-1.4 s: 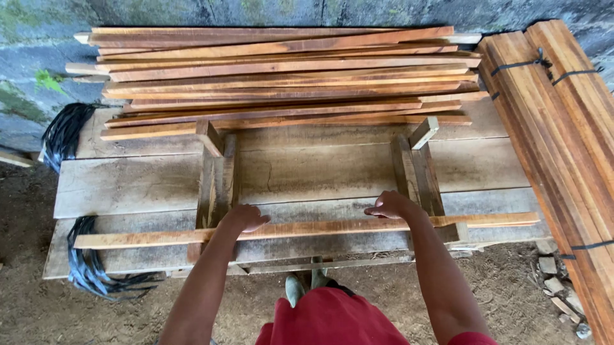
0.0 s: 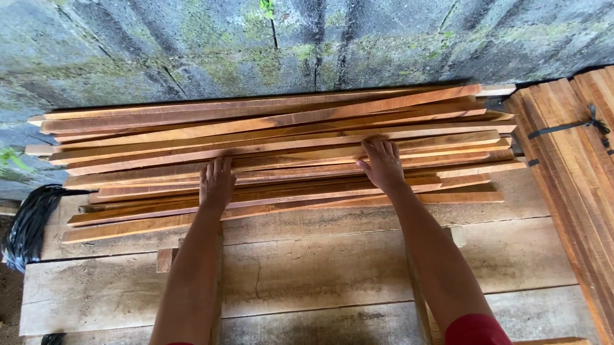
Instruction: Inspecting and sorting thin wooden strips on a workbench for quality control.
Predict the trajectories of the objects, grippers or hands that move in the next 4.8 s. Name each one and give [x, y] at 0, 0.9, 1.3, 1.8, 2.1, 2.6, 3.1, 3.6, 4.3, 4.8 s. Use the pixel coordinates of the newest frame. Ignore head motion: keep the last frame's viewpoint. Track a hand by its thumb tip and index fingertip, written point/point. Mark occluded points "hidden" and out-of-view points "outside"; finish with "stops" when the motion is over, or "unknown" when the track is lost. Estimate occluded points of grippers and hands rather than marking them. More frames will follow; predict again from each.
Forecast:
brown saw-marked wooden strip: [291, 158] [299, 198] [301, 252] outside outside outside outside outside outside outside
left hand: [233, 179]/[228, 159] [229, 201]/[217, 183] [223, 238]/[219, 228] [236, 342]/[230, 316] outside outside outside outside outside outside
right hand: [358, 163]/[363, 143] [401, 183]/[405, 162] [425, 226]/[415, 214] [414, 334]/[424, 311] outside/[424, 338] outside outside outside outside outside

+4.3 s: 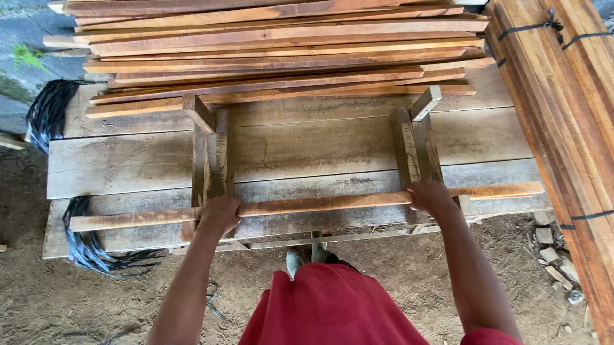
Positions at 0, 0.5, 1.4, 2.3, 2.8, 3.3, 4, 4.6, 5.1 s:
golden-tan wooden strip: [288, 34] [288, 34] [288, 34] [288, 34] [288, 34] [284, 41] [287, 52] [299, 63] [307, 109]
left hand: [238, 220]/[234, 216] [275, 218]/[272, 210] [302, 197]/[287, 205] [246, 86]/[248, 81] [235, 70]/[231, 41] [245, 62]/[236, 48] [239, 81]/[232, 57] [245, 88]/[233, 71] [243, 129]/[231, 117]
right hand: [413, 206]/[411, 199] [364, 210]/[364, 199] [323, 194]/[326, 193] [342, 74]/[345, 77] [341, 57]/[347, 29] [342, 57]/[346, 41] [358, 68]/[358, 46] [376, 74]/[377, 54] [380, 112]/[385, 101]

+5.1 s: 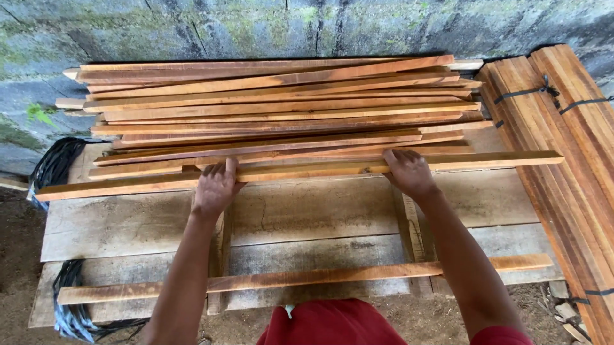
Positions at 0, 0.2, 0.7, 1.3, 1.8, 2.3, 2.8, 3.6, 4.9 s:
golden-tan wooden strip: [307, 171] [305, 189] [304, 235] [300, 262] [300, 261] [302, 250] [297, 254] [299, 258] [301, 257]
left hand: [242, 182]/[231, 171] [253, 203]/[243, 179] [262, 242]/[252, 232] [258, 263]/[245, 270] [280, 265]/[264, 270] [253, 255]/[241, 255] [245, 259]/[242, 249] [261, 266]/[244, 270] [249, 251]/[244, 254]
right hand: [383, 167]/[387, 158] [372, 194]/[379, 170] [367, 238]/[371, 224] [368, 261]/[374, 264] [336, 259]/[346, 265] [379, 253]/[386, 252] [383, 254]/[379, 244] [372, 258]/[383, 261] [386, 239]/[404, 244]

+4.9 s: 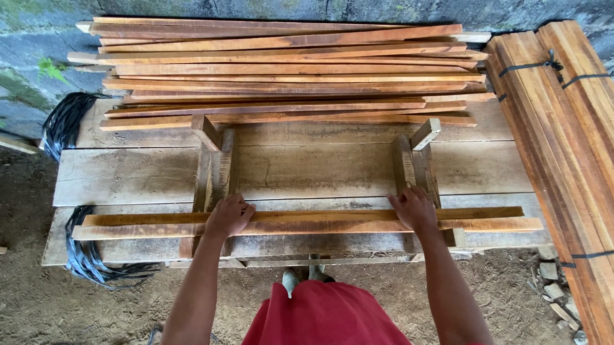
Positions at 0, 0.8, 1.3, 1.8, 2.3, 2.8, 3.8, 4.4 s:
orange wooden strip with a dark knot: [302, 79] [302, 79] [302, 79] [302, 79] [302, 79] [300, 98] [307, 102] [303, 143]
left hand: [254, 209]/[249, 213] [254, 199]/[248, 212] [259, 183]/[252, 186] [253, 126]/[250, 112] [257, 104]/[247, 83] [251, 110]/[246, 100] [251, 112]/[246, 96] [258, 158]/[251, 138]
right hand: [388, 200]/[404, 206] [388, 199]/[400, 209] [371, 171]/[383, 174] [365, 114]/[366, 101] [348, 90]/[354, 72] [348, 101]/[352, 92] [382, 100]/[370, 90] [378, 150]/[385, 131]

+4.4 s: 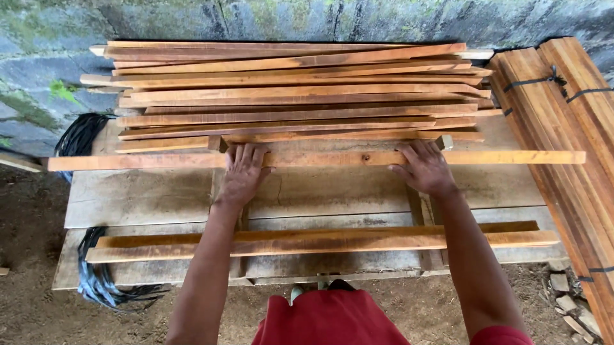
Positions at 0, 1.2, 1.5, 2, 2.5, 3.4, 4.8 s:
orange wooden strip with a dark knot: [317, 158] [331, 222] [324, 229] [322, 230] [322, 231] [322, 229] [326, 240]
left hand: [271, 173]/[265, 153] [281, 229]/[278, 220] [271, 228]/[272, 230] [267, 233]/[269, 229] [286, 233]/[284, 230] [273, 233]/[265, 230] [270, 207]/[259, 212]
right hand: [391, 165]/[397, 146] [390, 229]/[388, 219] [395, 227]/[385, 224] [407, 230]/[402, 224] [381, 232]/[378, 227] [388, 235]/[392, 231] [369, 201]/[381, 201]

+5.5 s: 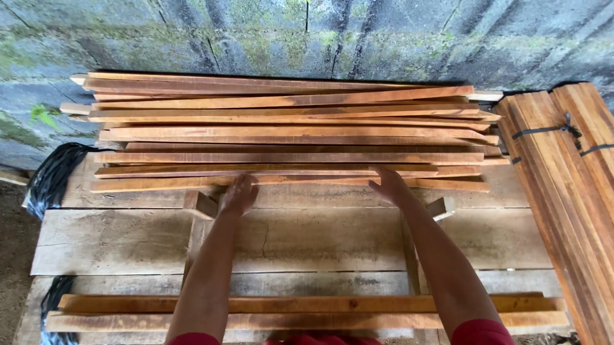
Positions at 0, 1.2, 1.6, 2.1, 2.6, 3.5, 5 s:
reddish-brown wooden strip: [307, 166] [311, 159] [297, 163] [296, 226] [293, 268] [314, 313] [314, 318]
left hand: [256, 189]/[256, 186] [247, 165]/[243, 150] [247, 170]/[245, 150] [239, 225]/[228, 217] [253, 281]/[241, 257] [268, 322]/[258, 300] [269, 316]/[256, 306]
right hand: [370, 183]/[371, 168] [372, 166]/[381, 151] [387, 170]/[390, 153] [389, 238]/[396, 221] [405, 276]/[414, 255] [396, 313]/[399, 295] [393, 323]/[396, 306]

